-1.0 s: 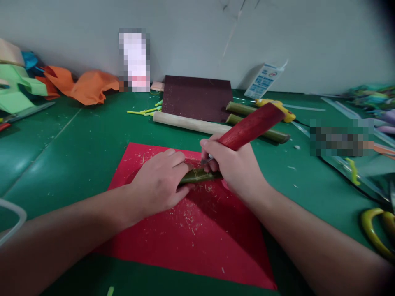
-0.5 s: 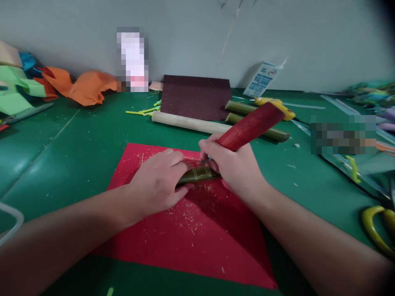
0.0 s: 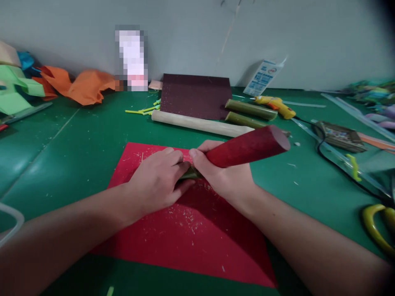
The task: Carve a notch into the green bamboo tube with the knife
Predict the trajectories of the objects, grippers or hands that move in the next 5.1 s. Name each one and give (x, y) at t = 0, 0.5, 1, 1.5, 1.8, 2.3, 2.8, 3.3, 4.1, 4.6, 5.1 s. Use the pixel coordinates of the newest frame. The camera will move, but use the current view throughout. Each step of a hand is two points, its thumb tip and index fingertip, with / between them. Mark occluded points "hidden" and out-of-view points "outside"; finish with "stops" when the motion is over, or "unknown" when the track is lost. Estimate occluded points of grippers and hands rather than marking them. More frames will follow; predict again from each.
red-handled carving knife: (235, 151) (229, 147) (221, 159) (224, 152) (230, 151) (218, 164) (228, 144) (226, 147) (229, 146) (232, 144) (228, 146)

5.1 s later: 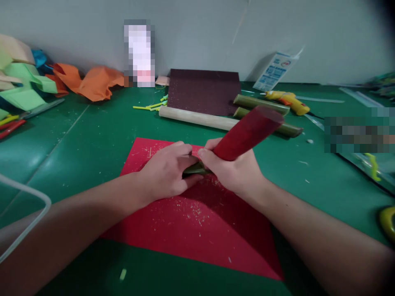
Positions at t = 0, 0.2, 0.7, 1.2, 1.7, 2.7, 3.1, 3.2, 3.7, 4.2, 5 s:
red-handled carving knife: (238, 141) (239, 139) (239, 140) (240, 142) (246, 144) (246, 145) (246, 144) (246, 146) (247, 147) (249, 149) (259, 154)
right hand: (198, 149)/(211, 163) (201, 144)/(209, 157) (199, 145)/(207, 156) (200, 145)/(206, 156) (202, 148)/(212, 163) (202, 145)/(209, 160) (201, 149)/(212, 164) (202, 147)/(211, 162) (202, 148)/(212, 163) (201, 147)/(209, 163) (205, 149)/(213, 167)

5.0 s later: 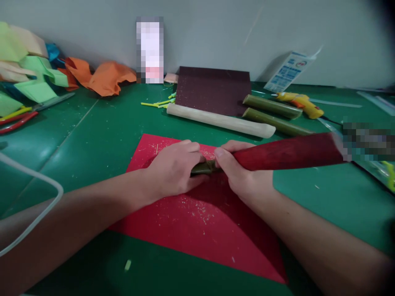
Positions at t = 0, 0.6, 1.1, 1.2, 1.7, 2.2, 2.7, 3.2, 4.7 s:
red-handled carving knife: (272, 156) (296, 144) (302, 144) (304, 149) (283, 153) (260, 167) (250, 143) (242, 138) (261, 152)
notched green bamboo tube: (202, 168) (207, 169) (205, 166) (205, 166) (204, 168) (203, 170) (207, 173) stops
left hand: (207, 174)/(200, 168) (201, 171)/(202, 162) (190, 165)/(200, 158) (192, 166)/(200, 160) (196, 169)/(202, 161) (201, 169)/(200, 167) (195, 170)/(198, 170) (198, 171)/(199, 172) (197, 172)/(208, 164)
right hand: (214, 149)/(221, 167) (233, 129)/(228, 150) (236, 134)/(237, 148) (237, 136)/(237, 149) (224, 151)/(228, 160) (215, 175)/(219, 169) (213, 170)/(220, 162) (212, 161)/(219, 161) (259, 111)/(251, 114)

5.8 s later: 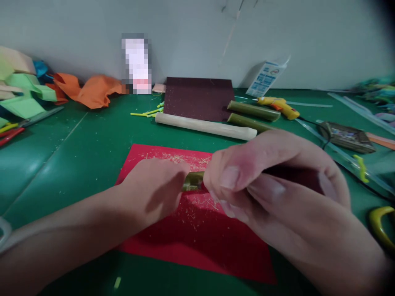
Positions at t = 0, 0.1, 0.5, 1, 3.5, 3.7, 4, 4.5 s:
red-handled carving knife: hidden hidden (238, 164) (232, 163) (239, 164) (238, 163) (235, 164) (217, 173)

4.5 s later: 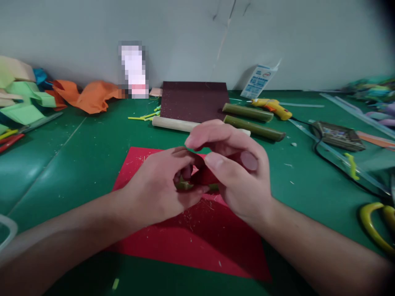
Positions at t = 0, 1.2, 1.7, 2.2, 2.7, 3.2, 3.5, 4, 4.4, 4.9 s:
red-handled carving knife: (208, 173) (153, 169) (148, 163) (145, 164) (162, 170) (158, 161) (148, 156) (158, 157) (151, 161) (147, 159)
notched green bamboo tube: (188, 187) (184, 179) (183, 179) (181, 178) (188, 179) (187, 178) (185, 175) stops
left hand: (201, 182)/(195, 179) (173, 172)/(175, 179) (173, 164)/(171, 178) (170, 163)/(168, 177) (180, 165)/(174, 179) (179, 165)/(172, 179) (174, 160)/(167, 176) (185, 160)/(173, 175) (173, 160)/(173, 164) (171, 157)/(170, 168)
right hand: (208, 153)/(196, 146) (184, 183)/(180, 177) (181, 183)/(184, 182) (179, 183)/(181, 180) (180, 179)/(183, 179) (180, 178)/(184, 180) (179, 177)/(185, 179) (180, 177)/(186, 179) (179, 178)/(182, 177) (180, 179)/(183, 177)

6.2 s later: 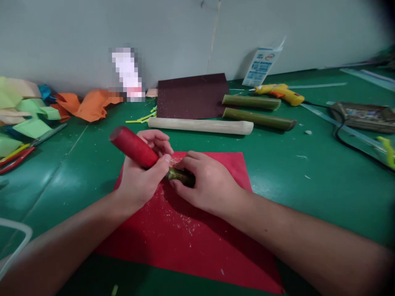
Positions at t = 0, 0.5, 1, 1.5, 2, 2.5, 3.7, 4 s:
red-handled carving knife: (143, 155) (145, 149) (145, 145) (155, 144) (146, 151) (148, 153) (149, 143) (149, 141)
left hand: (171, 154)/(167, 142) (162, 141)/(158, 135) (157, 133)/(157, 133) (161, 132)/(165, 125) (153, 130)/(157, 142) (165, 132)/(161, 150) (152, 101)/(157, 144) (164, 109)/(159, 145)

